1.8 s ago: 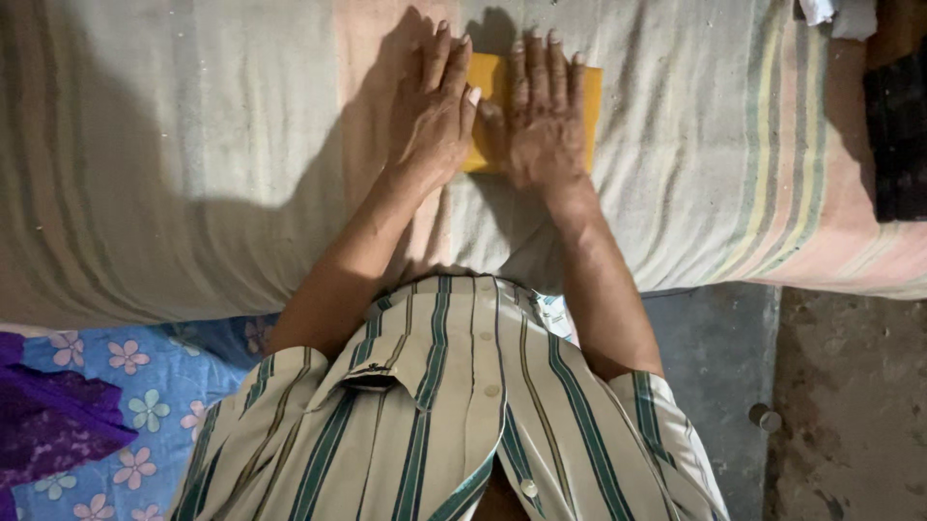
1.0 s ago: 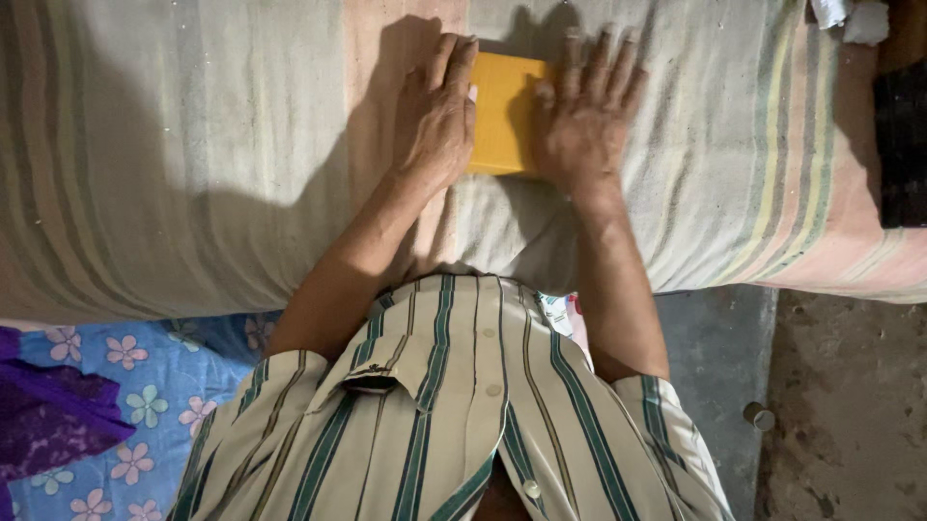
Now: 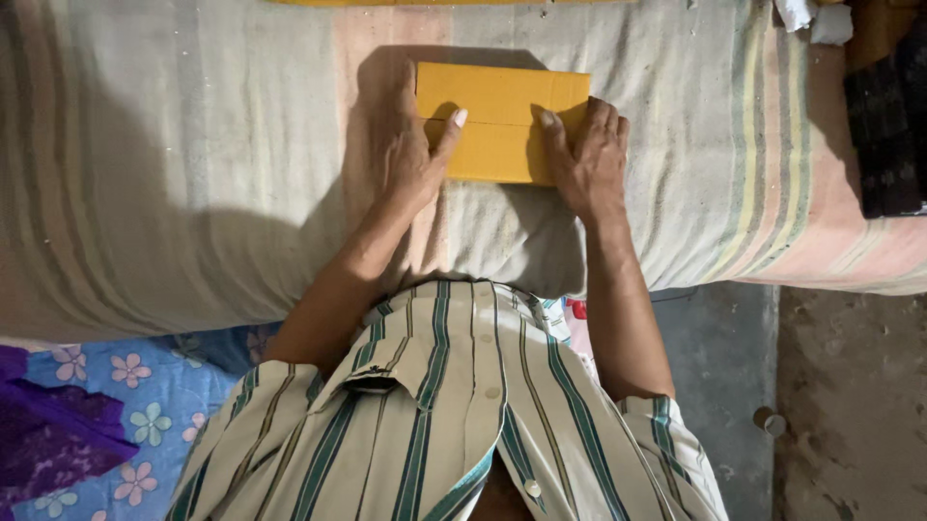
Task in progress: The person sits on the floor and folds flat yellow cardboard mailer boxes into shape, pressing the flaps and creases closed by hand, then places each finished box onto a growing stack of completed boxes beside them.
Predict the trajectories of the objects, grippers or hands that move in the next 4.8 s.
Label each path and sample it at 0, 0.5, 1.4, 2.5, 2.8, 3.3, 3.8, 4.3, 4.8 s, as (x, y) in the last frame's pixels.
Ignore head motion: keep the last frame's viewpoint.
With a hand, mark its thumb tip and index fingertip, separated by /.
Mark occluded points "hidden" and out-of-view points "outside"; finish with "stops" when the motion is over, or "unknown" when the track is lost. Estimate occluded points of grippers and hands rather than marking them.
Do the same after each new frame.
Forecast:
yellow cardboard box: (501, 123) (506, 134) (508, 152) (516, 140) stops
left hand: (461, 117)/(409, 67) (464, 144)/(417, 58) (469, 199)/(441, 124) (509, 121)/(473, 67) (544, 115)/(524, 59) (457, 88)/(424, 36) (472, 95)/(442, 35) (458, 145)/(434, 89) (485, 161)/(454, 101)
right hand: (546, 116)/(584, 104) (559, 151)/(581, 90) (582, 143)/(591, 111) (555, 100)/(595, 57) (570, 112)/(611, 70) (551, 101)/(588, 56) (560, 107)/(598, 67) (555, 154)/(583, 107) (554, 150)/(587, 103)

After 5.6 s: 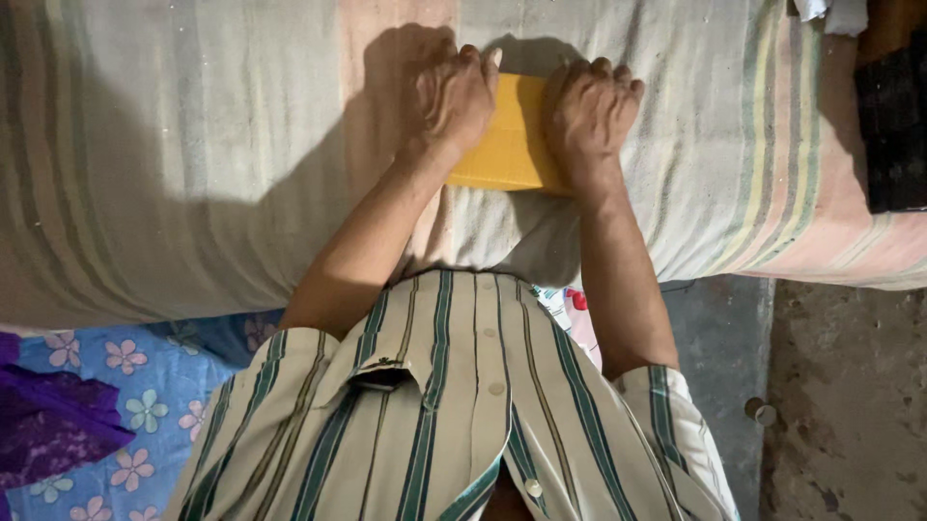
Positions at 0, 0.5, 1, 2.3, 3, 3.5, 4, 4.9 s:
yellow cardboard box: (521, 130) (518, 133) (513, 128) (510, 134) (516, 129) outside hidden hidden
left hand: (494, 57)/(477, 78) (495, 72)/(490, 68) (484, 204)/(494, 106) (491, 198)/(491, 113) (475, 118)/(447, 86) outside outside outside
right hand: (567, 65)/(582, 73) (520, 85)/(527, 79) (485, 181)/(526, 89) (482, 204)/(516, 122) (571, 175)/(603, 122) (580, 187)/(604, 130) (532, 193)/(563, 137) (519, 196)/(560, 136)

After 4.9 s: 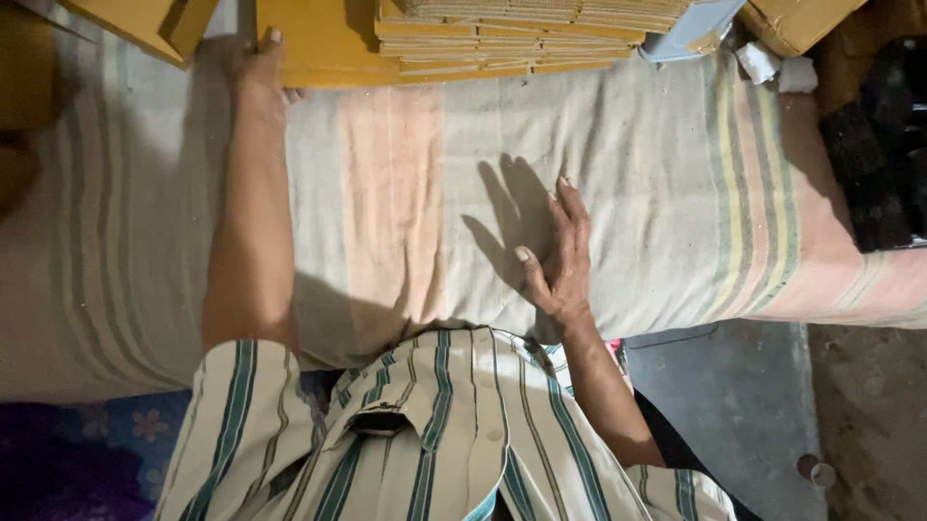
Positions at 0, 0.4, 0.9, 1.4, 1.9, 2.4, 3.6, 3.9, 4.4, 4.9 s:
yellow foldable cardboard mailer box: (322, 41) (302, 183) (480, 199) (508, 165) (515, 165) (513, 168) (518, 169) (522, 169) (545, 163) (522, 154)
flat yellow cardboard box blank: hidden hidden (463, 192) (495, 167) (508, 169) (507, 172) (501, 177) stops
left hand: (280, 9)/(286, 25) (202, 242)/(212, 240) (356, 172)/(361, 153) (430, 193)/(376, 145) (462, 243)/(412, 162) (471, 250)/(418, 172) (374, 173)/(368, 130) (381, 169)/(391, 150) (381, 239)/(408, 147) (424, 215)/(395, 108)
right hand: (518, 250)/(550, 195) (532, 252)/(560, 195) (602, 218)/(626, 178) (583, 203)/(617, 165) (603, 188)/(627, 162) (582, 192)/(618, 163) (652, 189)/(654, 154) (657, 194)/(651, 144) (650, 184)/(644, 128) (608, 226)/(631, 109)

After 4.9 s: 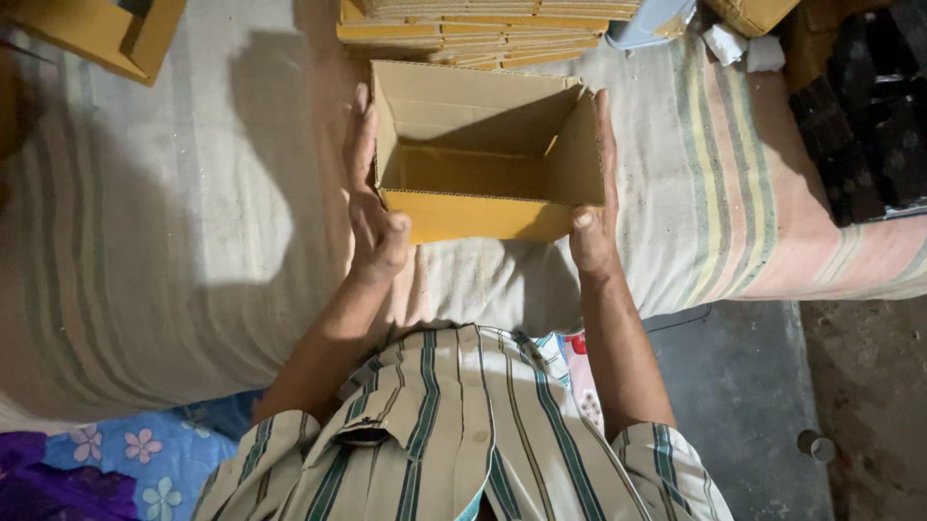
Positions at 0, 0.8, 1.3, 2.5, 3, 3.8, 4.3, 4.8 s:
yellow foldable cardboard mailer box: (488, 152) (488, 157) (489, 159) (499, 168) (495, 164) (488, 168) stops
left hand: (405, 217)/(370, 114) (417, 206)/(428, 123) (419, 211)/(450, 162) (447, 186)/(439, 140) (480, 215)/(459, 148) (498, 255)/(448, 163) (503, 273)/(464, 175) (469, 175)/(443, 116)
right hand: (583, 217)/(601, 102) (559, 212)/(567, 121) (555, 219)/(550, 189) (566, 191)/(601, 136) (460, 180)/(506, 109) (453, 151)/(477, 92) (509, 132)/(527, 87) (456, 145)/(474, 81)

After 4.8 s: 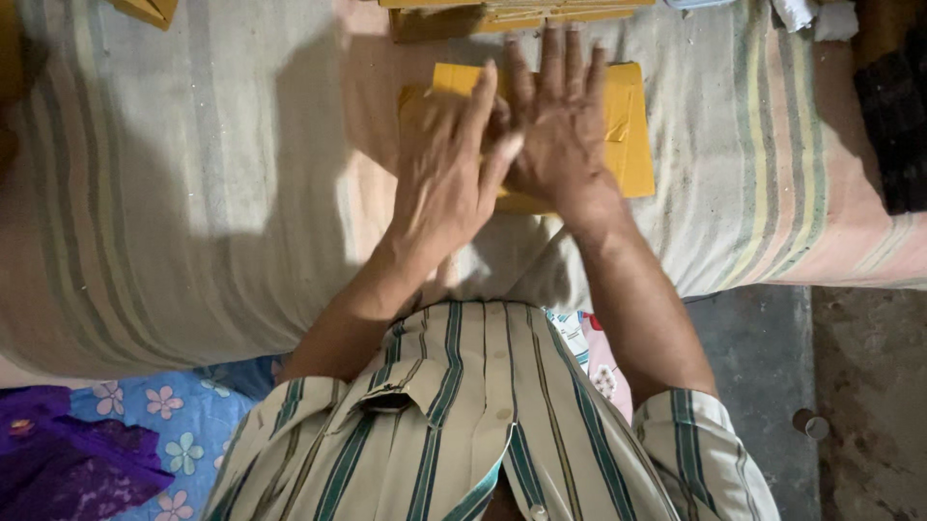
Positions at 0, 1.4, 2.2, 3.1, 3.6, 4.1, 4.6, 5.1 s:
left hand: (510, 139)/(482, 71) (481, 89)/(480, 69) (486, 67)/(477, 66) (495, 89)/(487, 56) (496, 232)/(496, 107) (455, 213)/(450, 117) (478, 166)/(482, 124) (478, 117)/(452, 74)
right hand: (492, 104)/(517, 33) (505, 84)/(513, 72) (552, 75)/(565, 75) (537, 86)/(560, 55) (510, 199)/(521, 97) (565, 218)/(608, 126) (546, 171)/(552, 135) (582, 125)/(603, 78)

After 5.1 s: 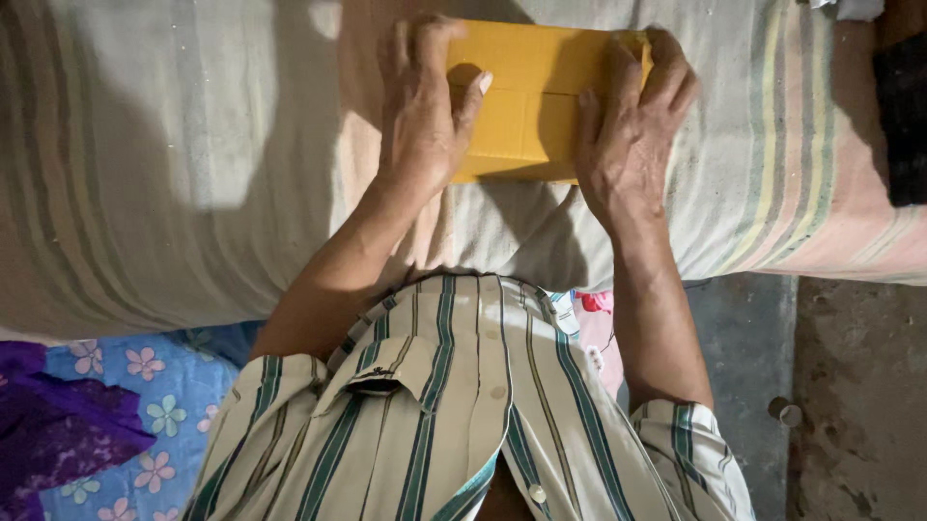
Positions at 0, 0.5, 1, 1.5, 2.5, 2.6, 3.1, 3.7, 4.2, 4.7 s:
yellow foldable cardboard mailer box: (539, 95) (528, 94) (524, 94) (533, 91) (542, 99) (544, 99) (538, 97) (542, 94) (532, 88) (549, 76)
left hand: (481, 77)/(456, 26) (561, 45)/(542, 54) (618, 28)/outside (490, 53)/(483, 12) (529, 133)/(519, 34) (504, 183)/(502, 64) (492, 131)/(500, 83) (496, 145)/(477, 84) (483, 64)/(417, 19) (470, 67)/(471, 42)
right hand: (592, 91)/(618, 38) (607, 103)/(691, 53) (590, 105)/(649, 45) (598, 90)/(646, 36) (508, 123)/(538, 43) (512, 147)/(550, 54) (553, 126)/(559, 77) (559, 163)/(597, 113) (614, 81)/(640, 63) (636, 68)/(631, 39)

